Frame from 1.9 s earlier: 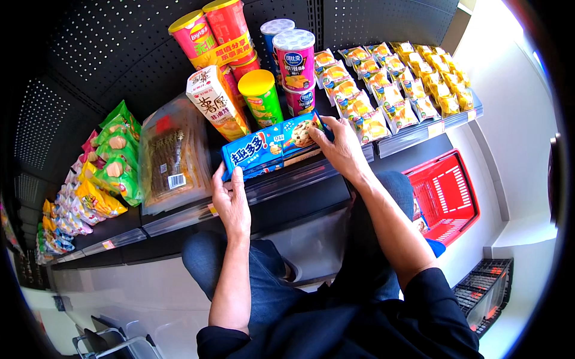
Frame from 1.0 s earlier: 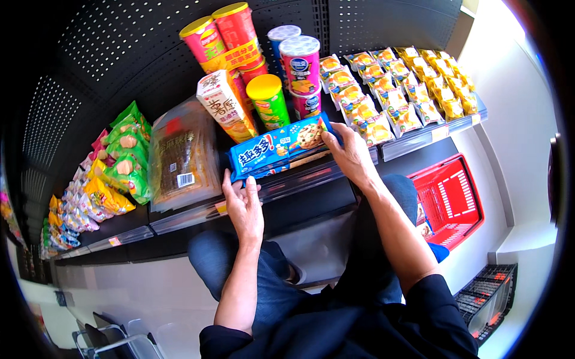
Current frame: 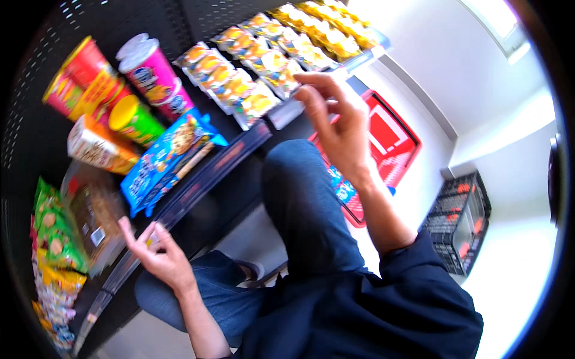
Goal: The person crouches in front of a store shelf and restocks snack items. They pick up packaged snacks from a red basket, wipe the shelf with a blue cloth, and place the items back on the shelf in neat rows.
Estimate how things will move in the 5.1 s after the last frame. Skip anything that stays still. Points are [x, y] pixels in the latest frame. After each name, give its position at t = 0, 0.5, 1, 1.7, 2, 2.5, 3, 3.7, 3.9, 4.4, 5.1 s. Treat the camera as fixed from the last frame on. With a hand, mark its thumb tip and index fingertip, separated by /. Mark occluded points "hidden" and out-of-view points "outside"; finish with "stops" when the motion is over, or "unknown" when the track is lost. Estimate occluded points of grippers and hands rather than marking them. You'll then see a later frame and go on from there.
blue cookie pack: [334, 175] [332, 172] [328, 178] [350, 162] [377, 112] [162, 171] [142, 146] [149, 149] stops
left hand: [157, 227]/[125, 220] [203, 219]/[195, 201] [223, 212]/[219, 195] [233, 219]/[230, 203] [253, 222]/[237, 198] [136, 219]/[120, 199] [112, 193]/[113, 180] [128, 198]/[117, 187] [125, 199]/[112, 187] [128, 199]/[115, 188] [126, 203]/[114, 192]
right hand: [303, 93]/[300, 81] [345, 159]/[352, 152] [336, 166]/[347, 164] [365, 151]/[370, 147] [402, 137]/[412, 117] [220, 100]/[229, 102] [175, 98]/[188, 96] [183, 103]/[191, 87] [182, 104]/[189, 88] stops

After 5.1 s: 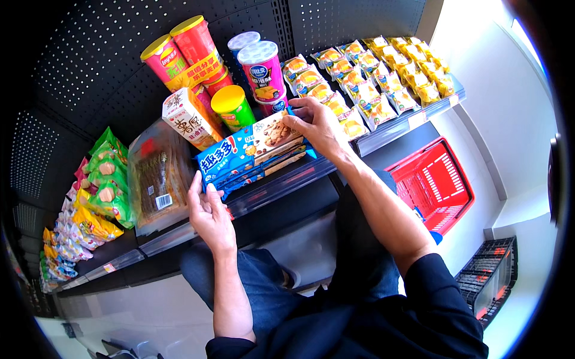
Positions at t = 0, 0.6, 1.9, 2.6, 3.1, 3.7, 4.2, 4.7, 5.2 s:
blue cookie pack: [409, 224] [409, 224] [429, 186] [306, 220] [250, 167] [243, 135] stops
left hand: [210, 185]/[200, 171] [229, 201]/[222, 184] [313, 201]/[316, 187] [264, 221]/[255, 198] [187, 188]/[172, 169] [191, 160]/[188, 150] [194, 161]/[190, 153] [194, 169]/[175, 154] [227, 186]/[227, 167]
right hand: [286, 116]/[292, 104] [434, 152]/[430, 151] [429, 197]/[433, 170] [335, 241]/[317, 178] [318, 147]/[328, 117] [291, 107]/[295, 100] [288, 109]/[294, 102] [351, 122]/[352, 112] [379, 236]/[389, 224]

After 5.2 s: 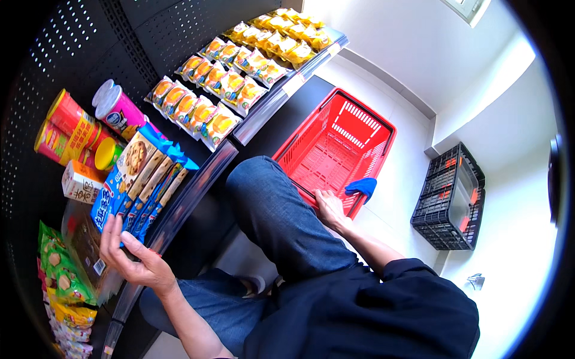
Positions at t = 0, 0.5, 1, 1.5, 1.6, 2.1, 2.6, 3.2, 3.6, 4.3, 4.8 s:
red shopping basket: [337, 151] [349, 131] [359, 124] [356, 126] [355, 126] [354, 124] [359, 122] [361, 114] [356, 112] [367, 107] [362, 97]
left hand: [123, 236]/[116, 219] [162, 221]/[162, 211] [256, 235]/[250, 227] [294, 275]/[294, 271] [287, 290]/[291, 284] [308, 276]/[311, 272] [315, 247]/[312, 244] [315, 261]/[315, 259] [315, 269]/[315, 268] [303, 224]/[300, 222] [252, 171]/[251, 170]
right hand: [312, 209]/[316, 194] [338, 172]/[342, 169] [342, 161]/[347, 162] [346, 166]/[349, 166] [347, 168]/[349, 166] [356, 172]/[357, 170] [343, 166]/[344, 162] [355, 160]/[355, 156] [362, 168]/[360, 167] [346, 167]/[344, 158] [338, 159]/[339, 147]

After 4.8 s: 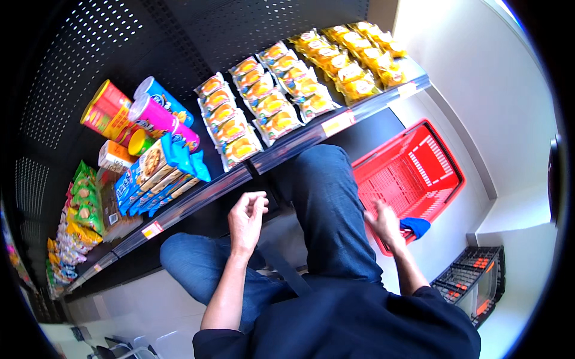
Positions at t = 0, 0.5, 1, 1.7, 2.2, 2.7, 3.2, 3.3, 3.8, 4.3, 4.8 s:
white-wrapped cake packet: [240, 150] [240, 150] [239, 147] [391, 154] hidden hidden hidden hidden hidden hidden hidden
white-wrapped cake packet: [230, 130] [230, 130] [230, 130] [230, 130] [230, 130] [234, 131] [232, 121] [237, 119] [387, 163] hidden hidden
left hand: [262, 198]/[264, 195] [242, 169]/[228, 157] [235, 168]/[230, 160] [317, 158]/[317, 138] [238, 144]/[222, 132] [239, 142]/[226, 135] [240, 146]/[226, 129] [247, 146]/[235, 127] [256, 138]/[250, 124] [228, 130]/[213, 120] [228, 125]/[213, 119]
right hand: [366, 213]/[374, 200] [261, 155]/[260, 133] [253, 150]/[260, 129] [394, 152]/[399, 149] [368, 149]/[369, 138] [238, 126]/[244, 111] [235, 119]/[243, 106] [248, 117]/[255, 108] [395, 162]/[399, 160] [348, 125]/[347, 117] [223, 116]/[233, 99]

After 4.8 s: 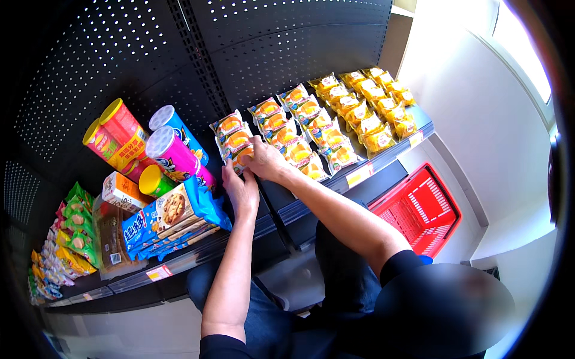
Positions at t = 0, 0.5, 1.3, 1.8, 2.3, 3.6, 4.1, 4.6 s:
white-wrapped cake packet: [243, 159] [274, 151] [392, 242] hidden hidden hidden hidden hidden
white-wrapped cake packet: [311, 169] [311, 169] [311, 169] [302, 177] [356, 180] hidden hidden hidden
white-wrapped cake packet: [342, 157] [342, 157] [342, 157] [342, 157] [342, 157] [332, 157] [394, 197] hidden
left hand: [247, 168]/[230, 158] [261, 173]/[249, 154] [282, 186]/[272, 174] [288, 183]/[278, 172] [324, 186]/[324, 163] [329, 170]/[324, 159] [367, 192]/[367, 180] [321, 162]/[312, 150]
right hand: [244, 158]/[253, 141] [277, 148]/[288, 131] [390, 206]/[395, 192] [306, 177]/[313, 154] [351, 173]/[355, 155] [343, 158]/[346, 154] [404, 199]/[406, 200] [380, 185]/[380, 178]

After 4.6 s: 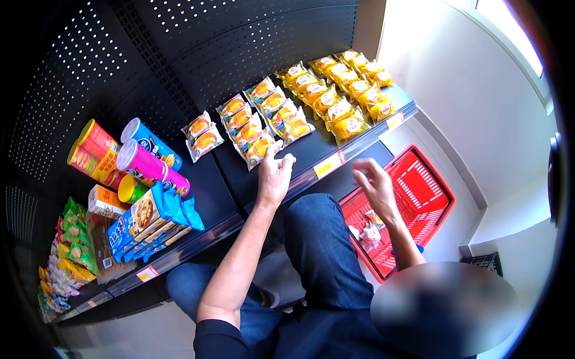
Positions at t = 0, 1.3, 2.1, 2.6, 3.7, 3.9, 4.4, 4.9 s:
white-wrapped cake packet: [260, 149] [262, 147] [278, 154] [387, 211] hidden hidden hidden hidden
white-wrapped cake packet: [248, 131] [248, 131] [248, 131] [248, 131] [251, 145] [252, 153] [357, 170] hidden
left hand: [289, 155]/[281, 143] [251, 163]/[244, 153] [263, 169]/[261, 156] [245, 158]/[247, 151] [239, 151]/[230, 148] [241, 159]/[238, 152] [272, 161]/[274, 150] [266, 140]/[264, 135]
right hand: [355, 173]/[355, 166] [373, 193]/[373, 190] [280, 149]/[288, 151] [387, 207]/[396, 211] [254, 138]/[266, 135] [255, 146]/[267, 144] [364, 166]/[365, 153] [362, 182]/[360, 170]

